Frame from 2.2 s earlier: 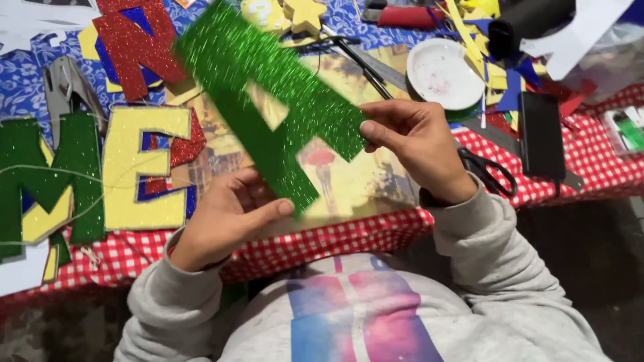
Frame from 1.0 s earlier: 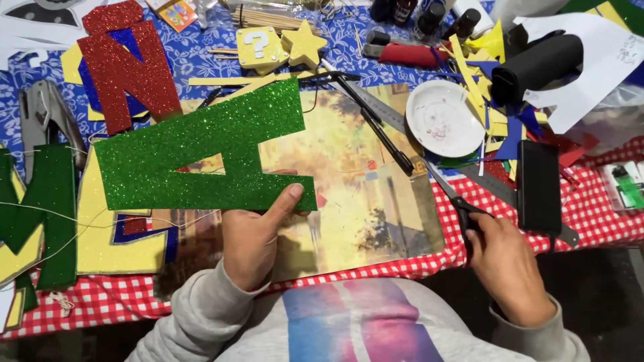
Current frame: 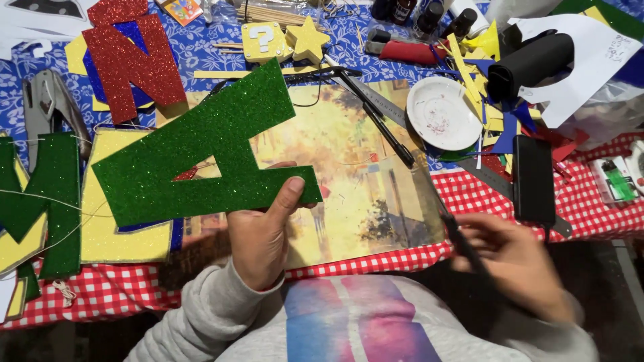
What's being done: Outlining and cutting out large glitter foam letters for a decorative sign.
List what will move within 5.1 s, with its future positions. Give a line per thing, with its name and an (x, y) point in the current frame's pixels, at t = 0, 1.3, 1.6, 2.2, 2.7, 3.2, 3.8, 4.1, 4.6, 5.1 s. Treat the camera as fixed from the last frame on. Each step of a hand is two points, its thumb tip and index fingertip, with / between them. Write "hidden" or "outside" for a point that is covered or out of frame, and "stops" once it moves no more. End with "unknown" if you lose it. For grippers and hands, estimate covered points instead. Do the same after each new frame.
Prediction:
green glitter foam letter A: (208, 156) (213, 170) (213, 169) (216, 170) (235, 175) (302, 211) (291, 236) (287, 237) stops
black-handled scissors: (449, 223) (339, 221) (339, 221) (342, 217) (390, 188) (428, 154) (390, 183) (364, 216) (361, 213) (359, 212)
left hand: (295, 183)/(298, 169) (301, 186)/(294, 170) (301, 186)/(294, 169) (303, 188)/(296, 171) (319, 209)/(321, 199) (213, 264)/(233, 182) (302, 193)/(305, 196) (295, 192)/(298, 195) stops
right hand: (455, 265)/(451, 221) (348, 267)/(326, 237) (332, 262)/(329, 238) (330, 257)/(334, 241) (368, 212)/(362, 196) (374, 195)/(385, 163) (386, 213)/(364, 196) (376, 259)/(344, 235) (364, 255)/(348, 237) (353, 252)/(347, 233)

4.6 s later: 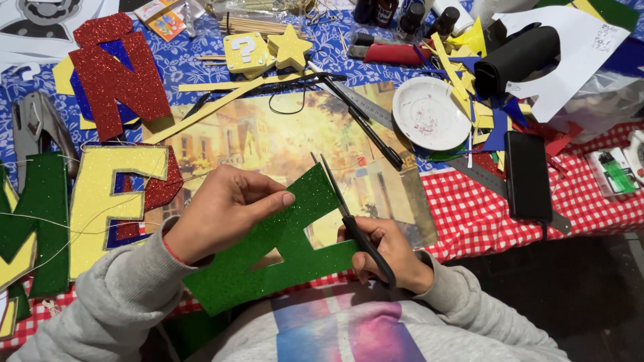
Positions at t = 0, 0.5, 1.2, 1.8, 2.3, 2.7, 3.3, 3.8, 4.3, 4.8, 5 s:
green glitter foam letter A: (280, 246) (279, 245) (286, 254) (284, 264) (283, 272) (282, 270) (281, 270) (273, 264) (222, 206) (201, 173) (197, 172)
black-handled scissors: (350, 221) (350, 220) (360, 222) (364, 213) (360, 221) (349, 219) (343, 217) (357, 205) (407, 200) (426, 195) (425, 216)
left hand: (287, 200)/(291, 202) (287, 199)/(291, 201) (291, 207)/(301, 207) (285, 207)/(294, 210) (285, 214)/(290, 216) (283, 211)/(288, 213) (281, 212)/(285, 216) (275, 209)/(281, 210) (201, 152)/(208, 152) (140, 129)/(149, 127) (128, 120)/(141, 120)
right hand: (357, 262)/(343, 245) (348, 260)/(342, 241) (358, 260)/(351, 255) (390, 250)/(354, 255) (352, 266)/(342, 256) (340, 255)/(336, 246) (335, 253)/(339, 250) (348, 237)/(349, 237) (430, 228)/(428, 187) (454, 212)/(460, 175) (354, 206)/(366, 158)

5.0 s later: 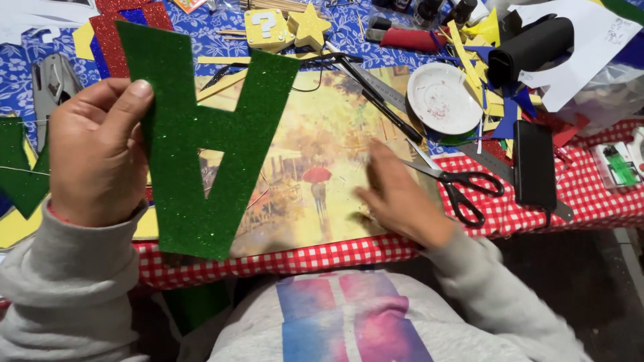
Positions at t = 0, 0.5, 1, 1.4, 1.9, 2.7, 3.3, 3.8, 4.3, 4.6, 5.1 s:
green glitter foam letter A: (206, 146) (189, 150) (239, 185) (296, 197) (346, 173) (328, 177) (318, 172) (314, 188) (302, 187) (302, 187) (305, 193)
black marker pen: (392, 117) (392, 117) (392, 117) (392, 117) (392, 117) (392, 117) (367, 105) (354, 98) (372, 266) (380, 282) (318, 160)
black marker cap: (413, 135) (413, 135) (413, 135) (413, 135) (413, 135) (413, 135) (393, 138) (378, 140) (340, 297) (345, 309) (334, 256)
left hand: (139, 87)/(151, 89) (104, 88)/(123, 94) (196, 132)/(203, 133) (318, 160)/(315, 157) (262, 165)/(270, 154) (269, 143)/(271, 141) (334, 252)/(325, 213) (288, 233)/(292, 217) (347, 323)/(325, 312) (348, 336)/(320, 321) (339, 278)/(326, 249)
right hand: (358, 190)/(371, 143) (264, 227)/(258, 166) (430, 254)/(442, 260) (347, 159)/(351, 153) (415, 156)/(412, 155) (387, 186)/(389, 179) (365, 116)/(373, 106) (369, 94)/(360, 94) (395, 272)/(374, 283) (402, 292)/(380, 300) (347, 194)/(338, 171)

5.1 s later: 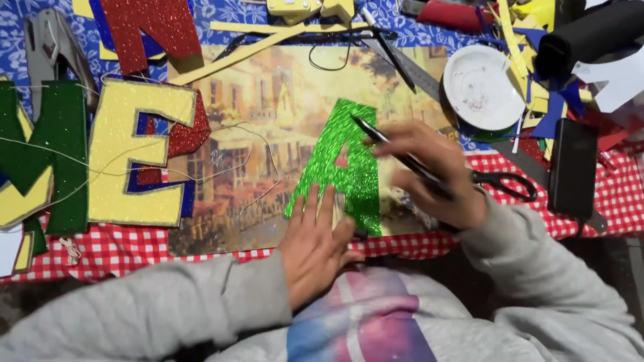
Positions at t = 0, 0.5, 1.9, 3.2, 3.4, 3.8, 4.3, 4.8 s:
green glitter foam letter A: (340, 169) (351, 147) (355, 153) (356, 151) (356, 154) (354, 152) (349, 154) (340, 167)
black marker pen: (402, 157) (367, 157) (345, 187) (356, 167) (355, 176) (354, 169) (370, 144) (363, 165)
black marker cap: (358, 235) (366, 247) (372, 256) stops
left hand: (360, 257)/(348, 225) (365, 264)/(352, 240) (366, 273)/(355, 252) (369, 268)/(354, 249) (370, 273)/(354, 254) (369, 271)/(353, 253) stops
right hand: (389, 176)/(381, 149) (353, 167)/(347, 163) (338, 210)/(336, 201) (344, 198)/(342, 190) (345, 198)/(343, 190) (347, 194)/(343, 187) (363, 168)/(358, 160) (348, 190)/(350, 179)

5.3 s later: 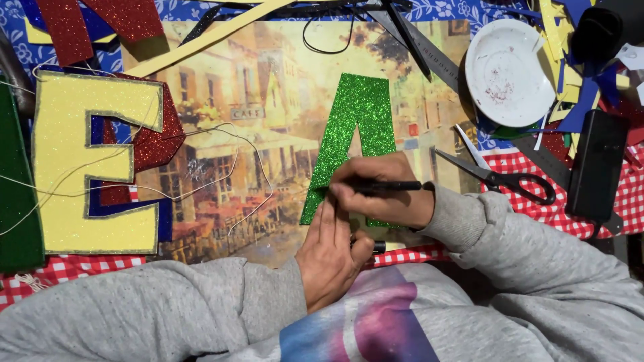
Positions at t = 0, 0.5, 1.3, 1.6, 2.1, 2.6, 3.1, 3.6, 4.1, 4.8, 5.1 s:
green glitter foam letter A: (352, 149) (353, 150) (352, 151) (353, 153) (348, 176) (342, 181) stops
black marker pen: (368, 186) (363, 190) (367, 177) (373, 165) (411, 132) (371, 172) (361, 190) (381, 160) (382, 159) (391, 135) (393, 134)
left hand: (360, 254)/(357, 239) (358, 257)/(354, 241) (360, 253)/(351, 241) (361, 253)/(350, 241) (378, 274)/(355, 236) (377, 278)/(358, 238) (373, 276)/(355, 237) (374, 279)/(357, 241) stops
right hand: (340, 191)/(336, 179) (339, 194)/(335, 182) (341, 178)/(338, 169) (343, 169)/(342, 163) (380, 126)/(378, 128) (344, 173)/(344, 166) (342, 190)/(343, 181) (349, 165)/(354, 161) (349, 166)/(354, 160) (360, 140)/(363, 137) (364, 136)/(369, 134)

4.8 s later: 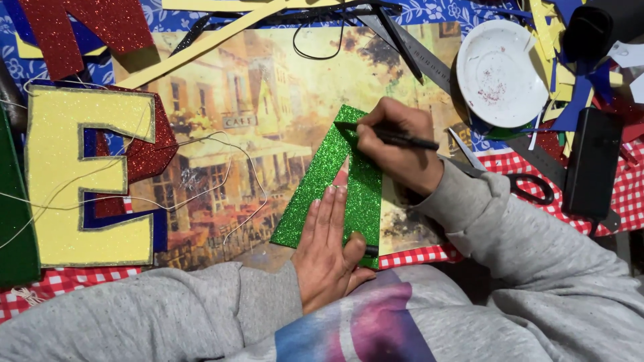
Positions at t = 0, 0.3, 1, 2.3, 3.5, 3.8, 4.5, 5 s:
black marker pen: (387, 136) (390, 134) (384, 144) (395, 129) (393, 130) (392, 131) (392, 135) (382, 152)
right hand: (358, 141)/(361, 138) (361, 137)/(366, 135) (361, 140)/(365, 137) (367, 122)/(372, 124) (365, 124)/(371, 126) (366, 122)/(372, 124) (363, 132)/(368, 132) (358, 147)/(364, 144)

